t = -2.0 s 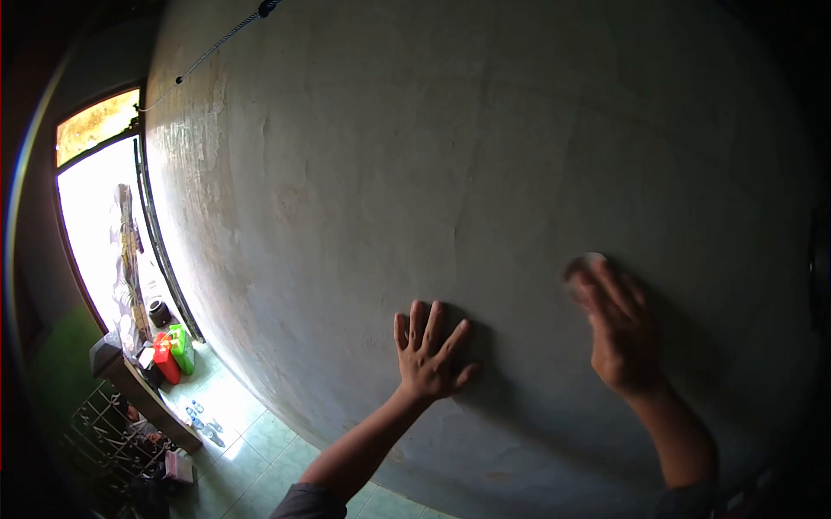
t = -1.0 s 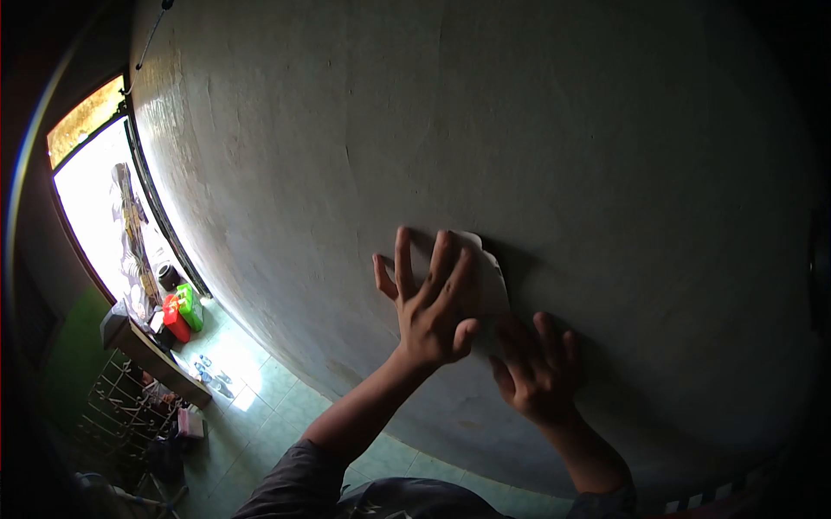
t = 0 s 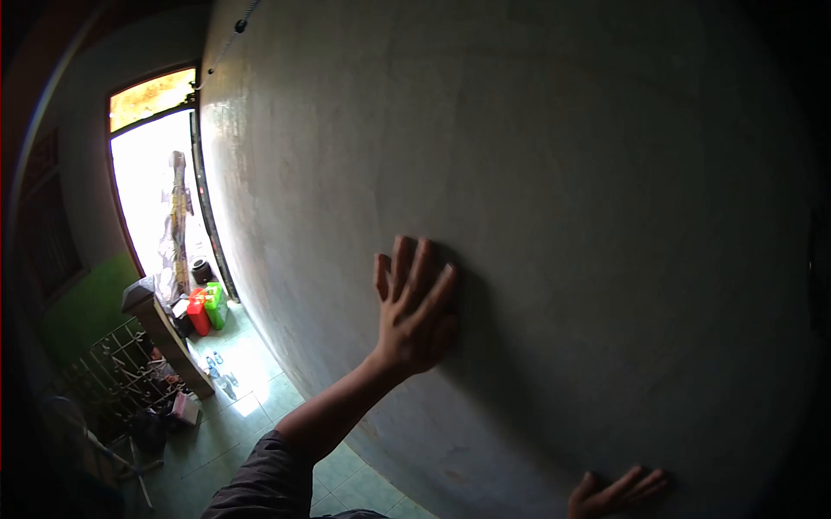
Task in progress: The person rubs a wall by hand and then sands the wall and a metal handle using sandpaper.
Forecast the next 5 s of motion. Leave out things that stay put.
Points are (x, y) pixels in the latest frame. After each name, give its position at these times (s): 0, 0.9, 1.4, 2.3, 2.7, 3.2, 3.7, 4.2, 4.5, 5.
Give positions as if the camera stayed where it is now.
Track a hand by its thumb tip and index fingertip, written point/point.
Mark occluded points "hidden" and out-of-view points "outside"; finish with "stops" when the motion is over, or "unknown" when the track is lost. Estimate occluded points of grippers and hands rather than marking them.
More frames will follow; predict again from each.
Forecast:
left hand: (452, 306)/(449, 260) (326, 281)/(326, 262) (282, 226)/(273, 200) (262, 219)/(257, 199) (258, 185)/(252, 165) (257, 164)/(253, 143) (260, 157)/(254, 130) (257, 146)/(256, 121) (270, 178)/(271, 142) (275, 153)/(276, 118)
right hand: (589, 473)/(646, 463) (377, 363)/(404, 362) (344, 312)/(354, 309) (335, 309)/(342, 302) (342, 314)/(353, 308) stops

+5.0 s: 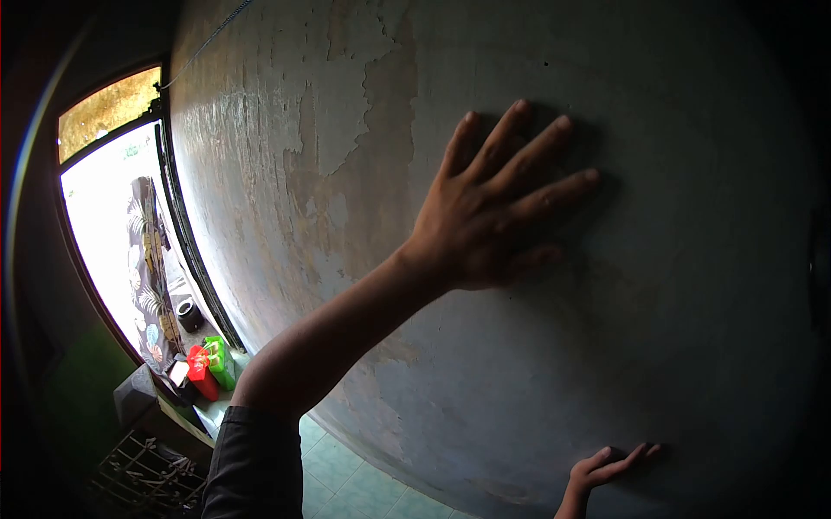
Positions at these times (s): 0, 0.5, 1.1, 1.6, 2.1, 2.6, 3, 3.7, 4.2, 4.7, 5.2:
left hand: (566, 248)/(586, 165) (563, 129)/(562, 53) (591, 246)/(639, 158) (617, 241)/(666, 177) (684, 375)/(729, 365) (736, 361)/(774, 337) (774, 304)/(804, 254) (751, 257)/(785, 219) (690, 279)/(728, 235) (495, 334)/(478, 291) (442, 324)/(438, 289)
right hand: (615, 451)/(649, 443) (614, 451)/(647, 442) (610, 450)/(645, 443) (614, 451)/(649, 442) (717, 444)/(748, 429) (736, 446)/(761, 432) (735, 445)/(760, 432) (734, 446)/(759, 432) (730, 446)/(755, 436) (678, 449)/(714, 442) (625, 444)/(667, 438)

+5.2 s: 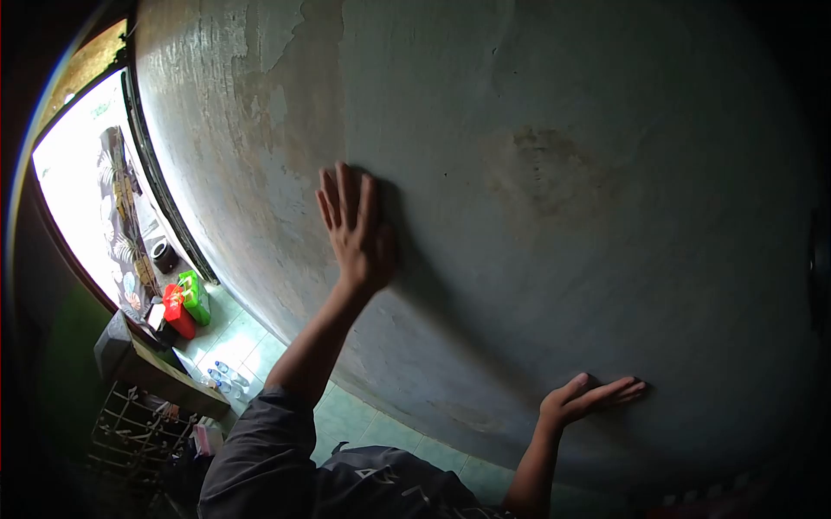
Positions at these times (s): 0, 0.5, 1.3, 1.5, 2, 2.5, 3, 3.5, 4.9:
left hand: (383, 217)/(373, 174) (442, 278)/(469, 262) (659, 251)/(706, 201) (718, 223)/(770, 194) (768, 270)/(804, 257) unknown
right hand: (589, 376)/(635, 376) (589, 381)/(634, 383) (688, 402)/(710, 400) (715, 416)/(733, 404) (707, 413)/(731, 406) (704, 413)/(729, 404) (694, 414)/(719, 408) (725, 407)/(750, 400) (766, 312)/(797, 286)

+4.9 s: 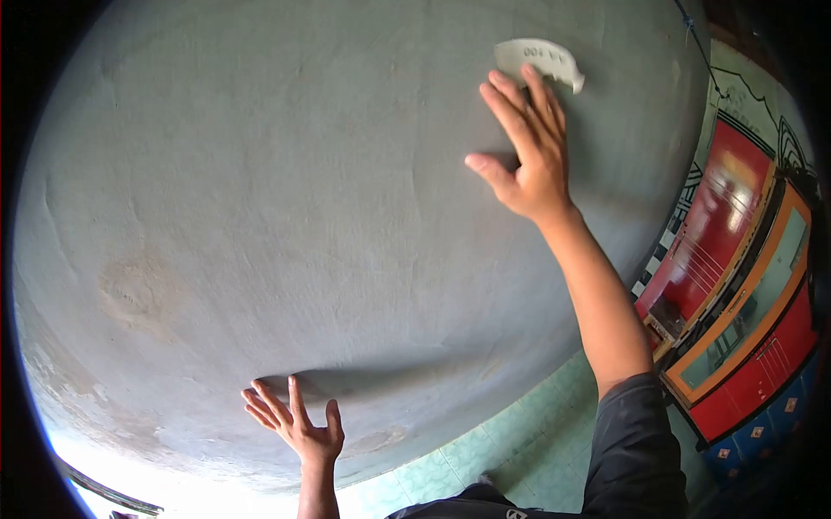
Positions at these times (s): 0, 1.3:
piece of sandpaper: (539, 61) (559, 30)
left hand: (327, 399)/(291, 374) (401, 345)/(380, 307)
right hand: (466, 153)/(482, 90) (544, 70)/(538, 51)

